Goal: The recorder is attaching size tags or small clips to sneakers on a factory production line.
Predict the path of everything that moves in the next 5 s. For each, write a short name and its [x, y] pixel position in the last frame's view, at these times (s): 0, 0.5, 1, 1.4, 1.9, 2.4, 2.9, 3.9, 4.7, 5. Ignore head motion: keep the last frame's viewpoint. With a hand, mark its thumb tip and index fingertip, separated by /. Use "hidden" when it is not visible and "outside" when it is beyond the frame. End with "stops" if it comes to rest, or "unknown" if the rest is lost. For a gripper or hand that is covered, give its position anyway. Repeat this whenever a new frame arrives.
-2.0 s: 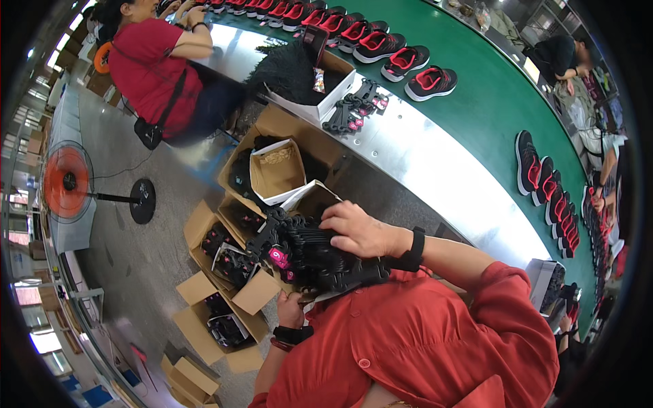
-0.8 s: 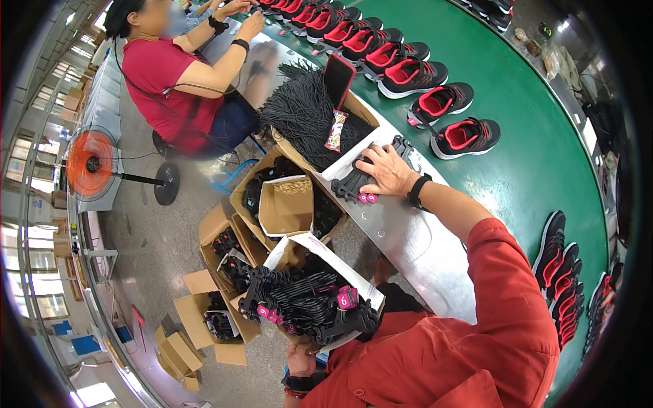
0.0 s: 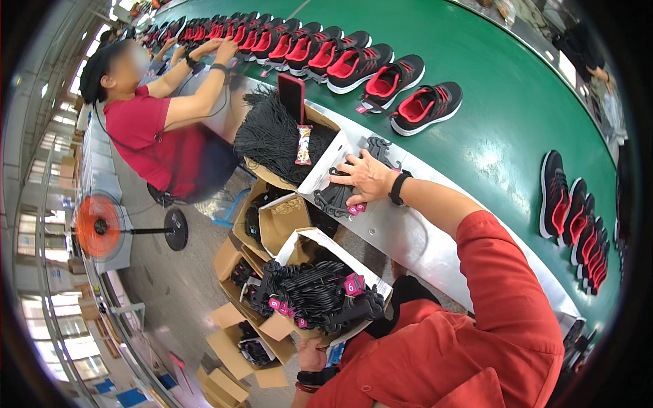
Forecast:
white cardboard box of hangers: [321, 288] [321, 289] [326, 275] [355, 229] [359, 199] [365, 193] [410, 199] stops
bundle of black plastic hangers: [345, 191] [356, 197] [400, 227] [449, 259] [478, 285] [487, 280] [520, 290] [543, 291] [538, 284] [538, 275]
black and red sneaker: [553, 194] [553, 194] [553, 194] [553, 194] [553, 194] [553, 194] [553, 194] [553, 194] [553, 194] [538, 179]
left hand: [318, 338]/[312, 325] [312, 338]/[309, 326] [308, 325]/[303, 316] [308, 266]/[312, 250] [314, 210]/[323, 201] [313, 199]/[311, 180] [456, 305]/[476, 298] [517, 298]/[534, 284] [530, 248]/[547, 243] [514, 210]/[527, 200]
right hand: [349, 204]/[334, 178] [358, 209]/[352, 182] [399, 237]/[397, 209] [443, 270]/[448, 242] [464, 293]/[475, 268] [474, 287]/[489, 265] [505, 295]/[521, 280] [534, 301]/[544, 289] [522, 301]/[532, 283] [518, 288]/[526, 280]

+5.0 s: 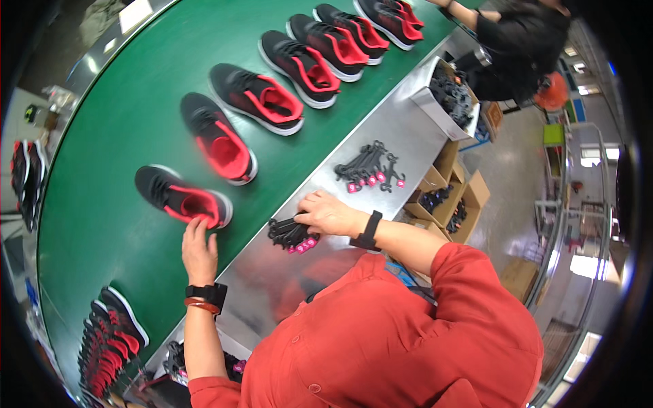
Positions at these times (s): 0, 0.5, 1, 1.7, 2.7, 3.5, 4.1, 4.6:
bundle of black plastic hangers: [293, 233] [277, 237] [293, 216] [293, 216] [293, 216] [321, 210] [352, 165] [352, 165]
black and red sneaker: [184, 196] [179, 199] [179, 206] [187, 199] [184, 201] [174, 205] stops
black and red sneaker: [218, 139] [218, 139] [218, 139] [218, 139] [214, 154] [214, 156] [205, 176] [205, 176]
black and red sneaker: [256, 99] [256, 99] [256, 99] [256, 99] [256, 99] [256, 99] [253, 111] [250, 113]
black hanger with pink size tag: hidden hidden [248, 239] [242, 255] [237, 229] [224, 247] stops
black hanger with pink size tag: hidden hidden hidden hidden hidden hidden [315, 143] [307, 154]
left hand: [214, 237]/[206, 218] [222, 241]/[221, 230] [227, 239]/[226, 230] [237, 251]/[236, 228] [230, 244]/[234, 226] [255, 208]/[258, 184] [284, 150]/[283, 143] [282, 152]/[282, 135]
right hand: [313, 232]/[305, 222] [294, 229]/[294, 225] [263, 238]/[253, 229] [246, 232]/[242, 228] [254, 212]/[246, 201] [344, 209]/[338, 197] [330, 153]/[318, 140] [311, 150]/[304, 154]

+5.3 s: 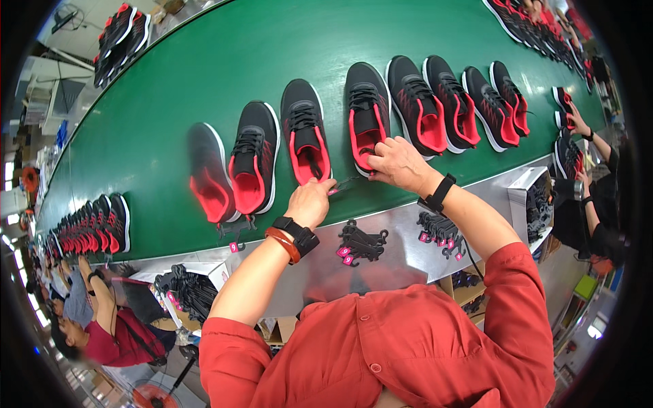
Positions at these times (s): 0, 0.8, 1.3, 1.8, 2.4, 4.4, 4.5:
bundle of black plastic hangers: [362, 243] [362, 243] [362, 243] [362, 243] [370, 256] [473, 183] [473, 183]
black and red sneaker: [306, 133] [303, 134] [295, 131] [289, 133] stops
black and red sneaker: [367, 116] [355, 117] [359, 110] [339, 120] stops
black and red sneaker: [415, 106] [415, 106] [415, 106] [415, 106] [415, 106] [396, 112] [396, 111]
black hanger with pink size tag: [343, 187] [340, 188] [334, 186] [318, 193] stops
left hand: [320, 194]/[332, 181] [321, 195]/[331, 184] [313, 191]/[319, 178] [268, 217]/[275, 188] [210, 267]/[216, 263] [393, 168]/[397, 159] [393, 168]/[396, 159]
right hand: [374, 178]/[378, 166] [361, 180]/[362, 170] [349, 166]/[346, 164] [371, 182]/[359, 162] [389, 230]/[384, 222] [421, 192]/[419, 178] [421, 192]/[420, 177]

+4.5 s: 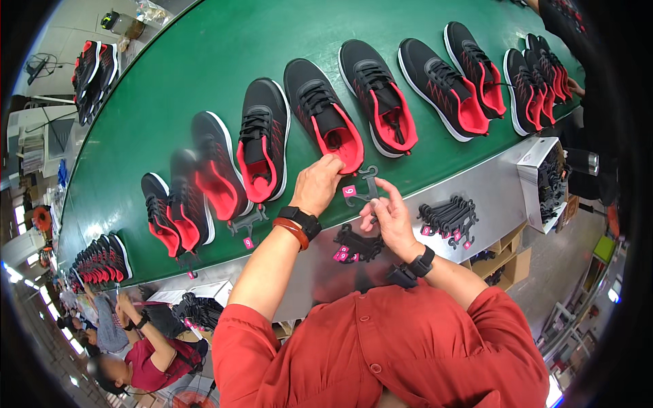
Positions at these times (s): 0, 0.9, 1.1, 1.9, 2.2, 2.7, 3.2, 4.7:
black and red sneaker: [322, 115] [325, 116] [325, 114] [333, 118] [336, 118] [338, 121] [336, 124] [327, 128]
black and red sneaker: [377, 98] [377, 98] [377, 98] [377, 98] [377, 98] [377, 98] [377, 98] [367, 108]
black hanger with pink size tag: [362, 189] [365, 186] [368, 186] [386, 177] [376, 186] [373, 186] [367, 189] [364, 182]
left hand: [339, 176]/[340, 166] [343, 174]/[344, 166] [345, 173]/[348, 162] [354, 176]/[357, 161] [361, 177]/[359, 163] [348, 175]/[347, 165] [347, 181]/[345, 166] [339, 192]/[350, 169]
right hand: [373, 201]/[374, 180] [369, 197]/[368, 204] [374, 188]/[379, 202] [391, 177]/[398, 193] [379, 188]/[381, 205] [370, 191]/[366, 208] [361, 194]/[361, 211] [393, 160]/[391, 146]

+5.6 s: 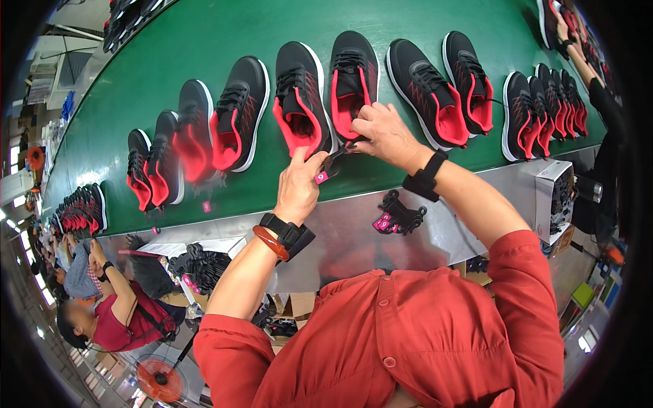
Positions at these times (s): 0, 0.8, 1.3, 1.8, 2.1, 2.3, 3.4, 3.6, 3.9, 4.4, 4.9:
bundle of black plastic hangers: [399, 214] [399, 214] [403, 215] [455, 199] [455, 199] [455, 199] [455, 199] [455, 199] [455, 199] [446, 199] [461, 209]
black and red sneaker: [426, 95] [426, 95] [432, 96] [417, 99] [414, 99] [419, 99] [404, 101] [401, 102] [392, 91] [377, 89] [358, 94]
black and red sneaker: [468, 83] [468, 83] [468, 83] [468, 83] [468, 83] [468, 83] [454, 91] [451, 92] [435, 91] [402, 91] [402, 91]
black hanger with pink size tag: hidden hidden hidden [451, 167] [435, 177] [440, 179] [436, 158] [433, 159] [428, 162] [400, 158] [400, 158]
left hand: [313, 170]/[326, 155] [295, 181]/[314, 146] [438, 154]/[442, 135] [419, 155]/[423, 147] [421, 154]/[425, 146] [420, 153]/[428, 142] [410, 163]/[422, 151] [409, 164]/[420, 152] [406, 163]/[421, 146] [389, 158]/[406, 135] [485, 159]/[496, 149]
right hand: [355, 148]/[357, 135] [411, 196]/[413, 189] [415, 223]/[420, 214] [459, 178]/[452, 174] [446, 183]/[437, 186] [447, 180]/[442, 189] [458, 155]/[462, 142] [454, 157]/[456, 145] [448, 143]/[448, 131] [436, 215]/[445, 198] [451, 205]/[450, 200]

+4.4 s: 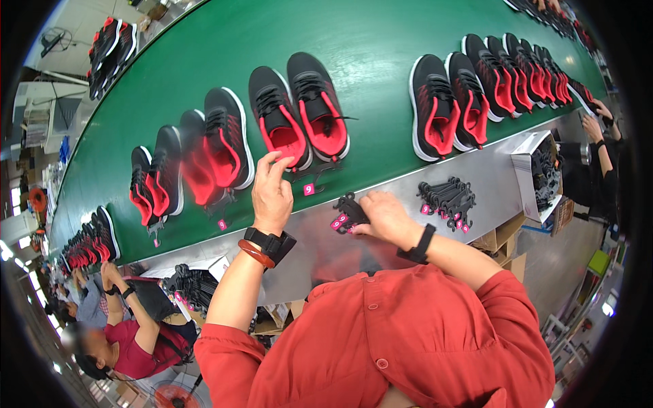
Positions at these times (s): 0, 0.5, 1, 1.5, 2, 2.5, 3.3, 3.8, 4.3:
bundle of black plastic hangers: [350, 213] [374, 220] [389, 211] stops
black and red sneaker: [279, 118] [265, 126] stops
black and red sneaker: [435, 107] [435, 107] [430, 106] [424, 108] [391, 96] [384, 97] [360, 90] stops
black and red sneaker: [467, 100] [467, 100] [467, 100] [467, 100] [467, 100] [456, 99] [399, 82] stops
black hanger with pink size tag: hidden hidden [455, 165] [432, 179] [418, 161] [424, 150] [400, 150] [390, 158] [390, 158]
left hand: [281, 183]/[291, 159] [398, 161]/[411, 146] [416, 161]/[421, 153] [405, 162]/[411, 156] [388, 169]/[397, 155] [389, 158]/[399, 147] [384, 154]/[387, 145] [376, 152]/[381, 124] [374, 164]/[378, 141]
right hand: [359, 228]/[367, 210] [372, 216]/[372, 210] [443, 181]/[435, 183] [423, 191]/[417, 201] [431, 154]/[429, 143] [450, 152]/[456, 139] [411, 134]/[406, 119] [417, 175]/[414, 162] [399, 212]/[396, 196]

